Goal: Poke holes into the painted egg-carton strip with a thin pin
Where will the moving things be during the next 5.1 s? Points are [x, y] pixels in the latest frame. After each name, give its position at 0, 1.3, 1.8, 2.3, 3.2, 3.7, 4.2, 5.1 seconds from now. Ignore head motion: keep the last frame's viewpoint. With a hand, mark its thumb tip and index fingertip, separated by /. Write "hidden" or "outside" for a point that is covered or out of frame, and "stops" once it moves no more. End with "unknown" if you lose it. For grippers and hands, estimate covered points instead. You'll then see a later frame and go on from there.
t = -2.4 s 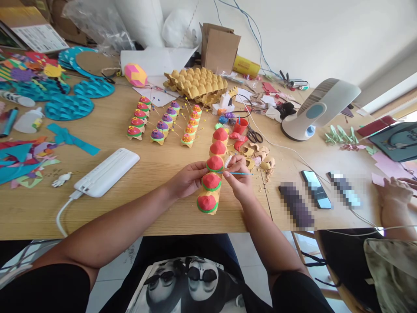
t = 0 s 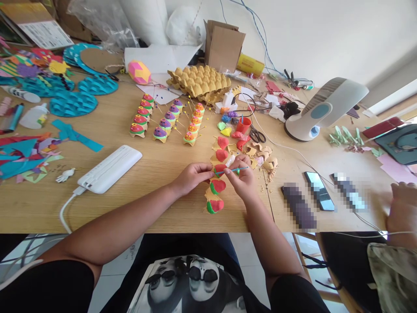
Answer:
left hand: [217, 173]/[220, 174] [217, 177]/[220, 179] [217, 177]/[220, 179] [218, 178]/[221, 179] [218, 178]/[220, 181] [218, 180]/[218, 183] stops

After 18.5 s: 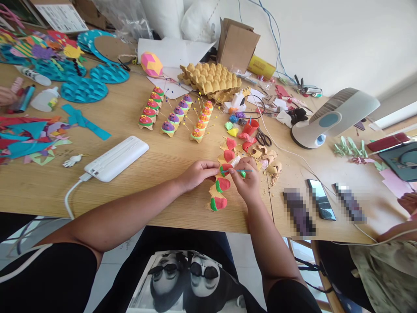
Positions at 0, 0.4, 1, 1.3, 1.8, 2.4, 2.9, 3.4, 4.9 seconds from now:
egg-carton strip with red and green cups: [225, 172] [225, 171] [224, 169] [223, 167] [222, 165] [223, 164] [223, 164] [224, 166] [222, 171]
left hand: [222, 171]/[226, 170] [222, 169]/[226, 168] [221, 167]/[225, 166] [219, 165]/[222, 163] [217, 163]/[222, 162] [218, 162]/[222, 161] [218, 162]/[222, 162] [218, 164]/[223, 162] [219, 167]/[222, 167]

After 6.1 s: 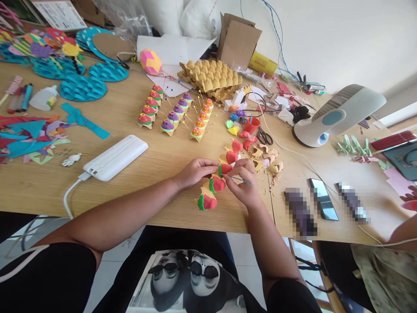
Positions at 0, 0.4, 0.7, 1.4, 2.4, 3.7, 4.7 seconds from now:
thin teal pin tool: [238, 178] [237, 178] [238, 176] [240, 176] [239, 174] [240, 172] [260, 168]
left hand: [221, 169]/[224, 168] [221, 169]/[224, 170] [222, 170]/[225, 172] [223, 171]/[226, 173] [224, 171]/[225, 174] [222, 176]/[219, 182] [216, 158]/[219, 162]
right hand: [225, 174]/[228, 178] [226, 173]/[228, 177] [226, 172]/[229, 177] [227, 172]/[231, 176] [226, 171]/[231, 175] [229, 169]/[234, 174] [253, 155]/[246, 158]

